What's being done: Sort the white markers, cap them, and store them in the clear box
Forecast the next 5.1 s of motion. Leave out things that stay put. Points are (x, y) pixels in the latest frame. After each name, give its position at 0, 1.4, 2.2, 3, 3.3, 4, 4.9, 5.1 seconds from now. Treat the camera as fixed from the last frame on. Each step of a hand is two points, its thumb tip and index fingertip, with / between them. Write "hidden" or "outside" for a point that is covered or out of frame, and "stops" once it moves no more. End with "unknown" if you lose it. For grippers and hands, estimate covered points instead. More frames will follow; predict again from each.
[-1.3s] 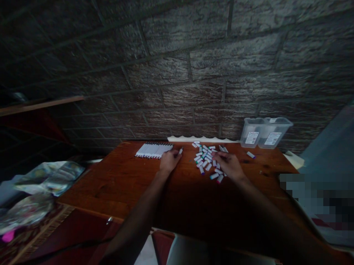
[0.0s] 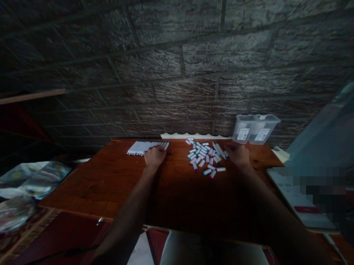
white marker: (221, 151) (202, 149) (171, 150) (169, 147) hidden hidden hidden hidden
white marker: (216, 149) (216, 149) (216, 149) (216, 149) (216, 149) (214, 146) (207, 145) (207, 146)
left hand: (164, 151)/(164, 151) (194, 155)/(195, 152) (170, 152)/(170, 152) (166, 150)/(165, 151) stops
right hand: (225, 146)/(224, 146) (202, 151)/(202, 147) (204, 152)/(204, 150) (213, 148)/(212, 147) unknown

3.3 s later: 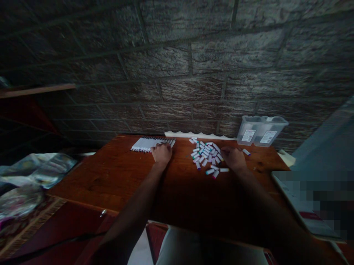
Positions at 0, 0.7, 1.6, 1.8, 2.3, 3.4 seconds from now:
white marker: (218, 149) (218, 145) (211, 144) (211, 145) (209, 145) (207, 146)

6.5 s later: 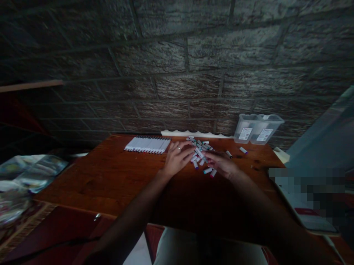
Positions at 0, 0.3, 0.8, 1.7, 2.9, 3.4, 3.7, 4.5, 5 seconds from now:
white marker: (199, 152) (199, 152) (177, 143) (169, 144) (168, 145) (167, 144) (166, 144) hidden hidden
left hand: (193, 155)/(197, 149) (196, 156)/(199, 149) (178, 144)/(178, 142) (167, 145)/(168, 148) (167, 148)/(166, 149) (164, 148)/(164, 148) (164, 147)/(163, 147) (185, 152)/(182, 157) (188, 155)/(185, 157)
right hand: (203, 153)/(202, 155) (203, 153)/(204, 155) (205, 151)/(202, 151) (205, 150)/(203, 150) (206, 152)/(204, 151) (206, 152)/(204, 151) (206, 152)/(205, 151) (209, 150)/(208, 148) (215, 151)/(213, 150)

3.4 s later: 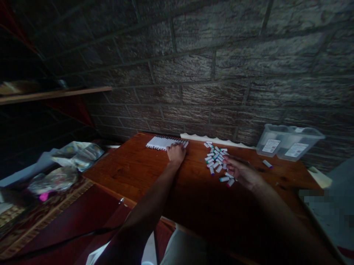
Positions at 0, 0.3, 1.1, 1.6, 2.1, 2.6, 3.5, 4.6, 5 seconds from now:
left hand: (183, 149)/(182, 149) (182, 148)/(182, 148) (203, 155)/(199, 160) (206, 159)/(202, 161) (214, 175)/(217, 158) (212, 173)/(216, 156) (212, 145)/(211, 142) (218, 149)/(221, 145) (217, 148)/(222, 143)
right hand: (225, 158)/(223, 157) (225, 158)/(223, 157) (228, 157)/(227, 155) (234, 159)/(232, 157) (231, 161)/(229, 160) (260, 158)/(258, 157) (235, 160)/(234, 160) (220, 156)/(223, 148) (222, 153)/(224, 147)

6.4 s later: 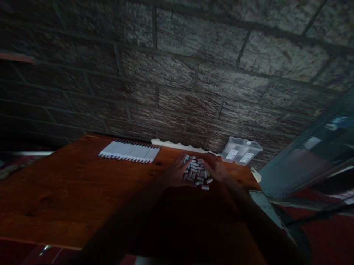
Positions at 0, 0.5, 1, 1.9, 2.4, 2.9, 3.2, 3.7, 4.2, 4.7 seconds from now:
right hand: (202, 161)/(202, 154) (203, 167)/(202, 158) (198, 172)/(198, 161) (207, 196)/(203, 171) (205, 192)/(202, 179) (204, 183)/(201, 178) (205, 181)/(200, 177) (204, 181)/(198, 178) (204, 177)/(197, 175) (201, 180)/(196, 174)

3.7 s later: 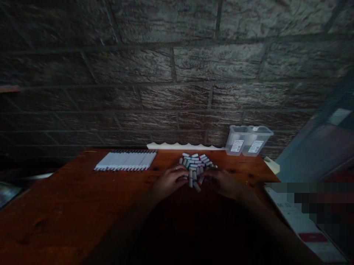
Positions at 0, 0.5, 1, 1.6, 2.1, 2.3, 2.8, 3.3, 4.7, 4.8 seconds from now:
pile of marker caps: (194, 168) (195, 167) (197, 165) (197, 167) (199, 167) (196, 169) (194, 170) (197, 175) (198, 178) (197, 179)
left hand: (189, 180)/(192, 177) (194, 189)/(197, 176) (192, 183)/(196, 176) (194, 182)/(198, 177) (198, 190)/(198, 173) (201, 201)/(193, 163) (198, 189)/(189, 159) (196, 191)/(191, 161) (200, 195)/(202, 173) (200, 191)/(201, 173)
right hand: (207, 182)/(200, 180) (206, 178)/(199, 177) (203, 182)/(198, 176) (202, 179)/(199, 179) (207, 170)/(209, 161) (203, 169)/(204, 156) (191, 160)/(190, 151) (197, 166)/(193, 159) (201, 187)/(198, 170) (200, 180)/(198, 170)

